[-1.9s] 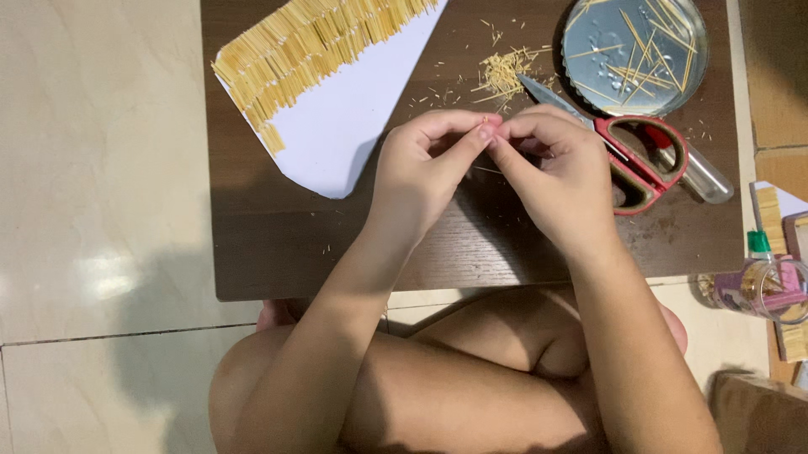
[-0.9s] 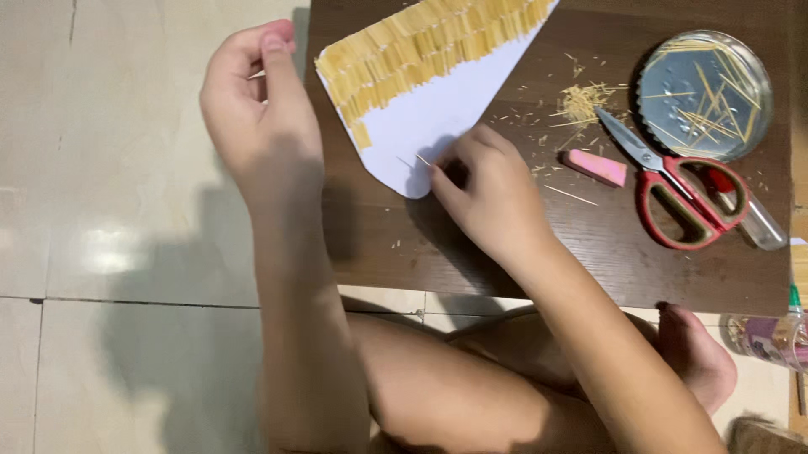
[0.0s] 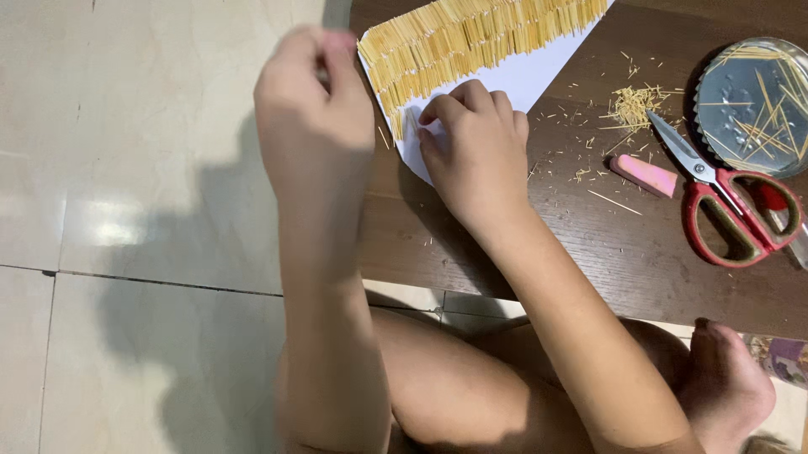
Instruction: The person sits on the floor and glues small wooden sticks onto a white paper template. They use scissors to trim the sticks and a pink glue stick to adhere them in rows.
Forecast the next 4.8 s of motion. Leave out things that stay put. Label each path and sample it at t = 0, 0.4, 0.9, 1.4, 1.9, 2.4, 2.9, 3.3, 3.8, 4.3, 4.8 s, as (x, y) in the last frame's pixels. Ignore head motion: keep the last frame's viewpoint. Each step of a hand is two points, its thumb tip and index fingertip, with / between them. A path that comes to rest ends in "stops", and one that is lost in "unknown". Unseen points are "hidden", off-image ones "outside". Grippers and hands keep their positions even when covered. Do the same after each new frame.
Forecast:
left hand: (332, 40)/(359, 56) (365, 139)/(377, 147) (390, 130)/(405, 130) (374, 132)/(384, 143) (381, 137)/(390, 149) (384, 130)/(393, 140) (376, 133)/(389, 139) (372, 140)/(385, 142) (365, 147)/(380, 143) (365, 153)/(377, 144) (364, 146)/(385, 142)
right hand: (424, 131)/(426, 124) (432, 144)/(431, 127) (431, 155)/(426, 136) (429, 156)/(408, 139) (439, 150)/(418, 129) (439, 154)/(419, 131) (432, 154)/(413, 113) (436, 153)/(410, 115) (441, 153)/(408, 115) (445, 160)/(421, 141) (443, 158)/(418, 138)

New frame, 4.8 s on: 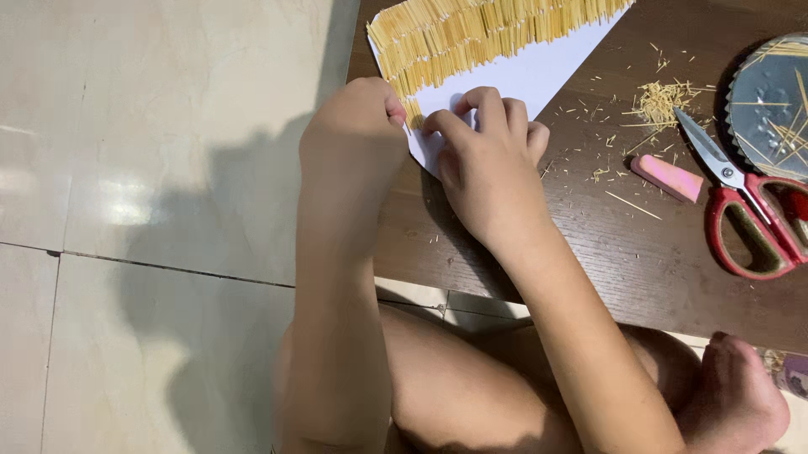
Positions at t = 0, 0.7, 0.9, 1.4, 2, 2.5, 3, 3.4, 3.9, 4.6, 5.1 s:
left hand: (374, 140)/(396, 135) (374, 140)/(395, 136) (382, 129)/(397, 132) (371, 136)/(393, 132) (372, 142)/(393, 134) (373, 117)/(361, 118) (373, 124)/(369, 124) (377, 122)/(357, 116) (390, 123)/(372, 119) (386, 123)/(367, 115) (386, 116)/(370, 120)
right hand: (454, 155)/(430, 133) (457, 158)/(425, 131) (456, 154)/(432, 124) (458, 151)/(424, 115) (458, 153)/(420, 112) (454, 149)/(428, 98) (455, 149)/(430, 98) (454, 150)/(436, 93) (458, 151)/(435, 93) (454, 150)/(436, 93) (455, 148)/(426, 116)

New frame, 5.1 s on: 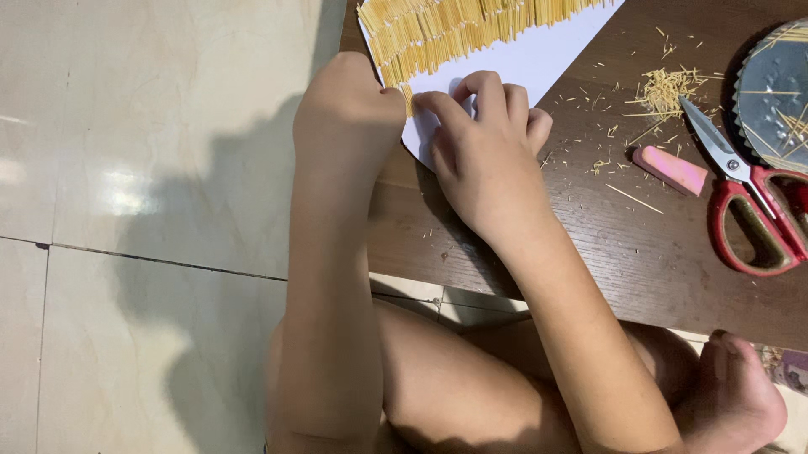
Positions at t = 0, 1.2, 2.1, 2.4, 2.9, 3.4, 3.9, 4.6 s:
left hand: (379, 104)/(361, 108) (363, 97)/(356, 103) (364, 116)/(348, 114) (373, 119)/(373, 115) (372, 112)/(347, 101) (380, 104)/(359, 111) (372, 114)/(365, 111) (386, 108)/(376, 112)
right hand: (450, 138)/(419, 104) (423, 144)/(408, 128) (445, 150)/(408, 131) (462, 156)/(413, 121) (460, 152)/(425, 112) (457, 157)/(425, 109) (461, 153)/(424, 110) (461, 156)/(430, 106)

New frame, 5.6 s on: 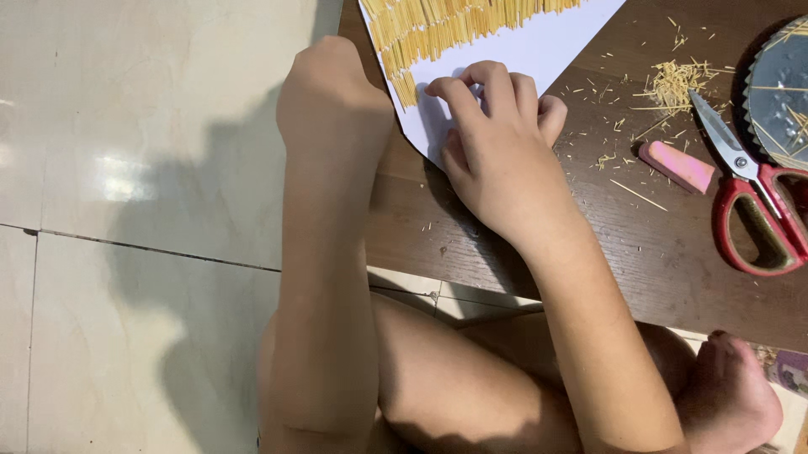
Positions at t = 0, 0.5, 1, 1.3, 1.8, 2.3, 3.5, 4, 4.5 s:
left hand: (368, 99)/(347, 95) (360, 107)/(348, 96) (374, 105)/(374, 99) (367, 115)/(355, 100) (372, 108)/(374, 98) (391, 104)/(368, 93) (346, 104)/(338, 96) (367, 115)/(371, 104) (372, 96)/(352, 89)

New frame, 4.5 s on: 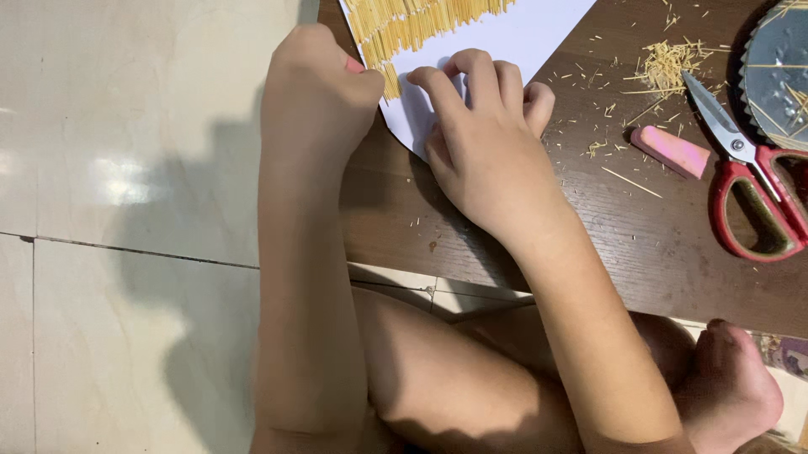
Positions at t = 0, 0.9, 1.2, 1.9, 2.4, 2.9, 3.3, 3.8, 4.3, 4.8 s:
left hand: (353, 90)/(333, 83) (356, 82)/(359, 82) (354, 88)/(362, 89) (353, 78)/(361, 79) (350, 71)/(348, 78) (372, 77)/(359, 85) (349, 84)/(357, 82) (339, 91)/(353, 88) (338, 98)/(352, 89) (347, 90)/(357, 87)
right hand: (449, 143)/(415, 82) (445, 143)/(414, 81) (444, 138)/(411, 81) (441, 140)/(409, 79) (438, 134)/(407, 76) (438, 136)/(403, 69) (433, 131)/(397, 67) (445, 135)/(403, 90) (438, 136)/(407, 102) (441, 131)/(393, 76)

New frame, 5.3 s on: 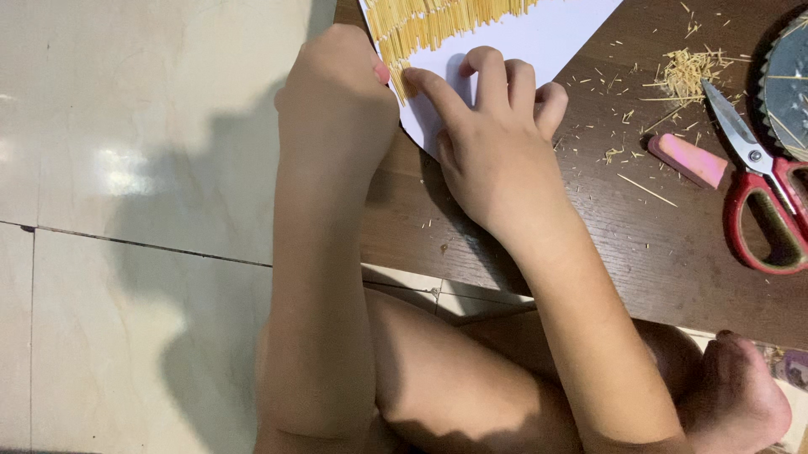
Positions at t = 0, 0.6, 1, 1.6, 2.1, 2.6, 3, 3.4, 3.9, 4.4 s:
left hand: (371, 85)/(378, 85) (354, 97)/(366, 89) (348, 98)/(364, 88) (368, 99)/(376, 94) (356, 100)/(377, 93) (362, 102)/(377, 94) (362, 105)/(377, 98) (360, 102)/(378, 94) (358, 81)/(381, 71) (385, 47)/(410, 24)
right hand: (454, 138)/(414, 74) (453, 144)/(412, 112) (450, 138)/(411, 109) (448, 143)/(412, 110) (452, 145)/(411, 110) (451, 145)/(409, 109) (458, 149)/(411, 111) (458, 149)/(411, 104) (659, 80)/outside outside

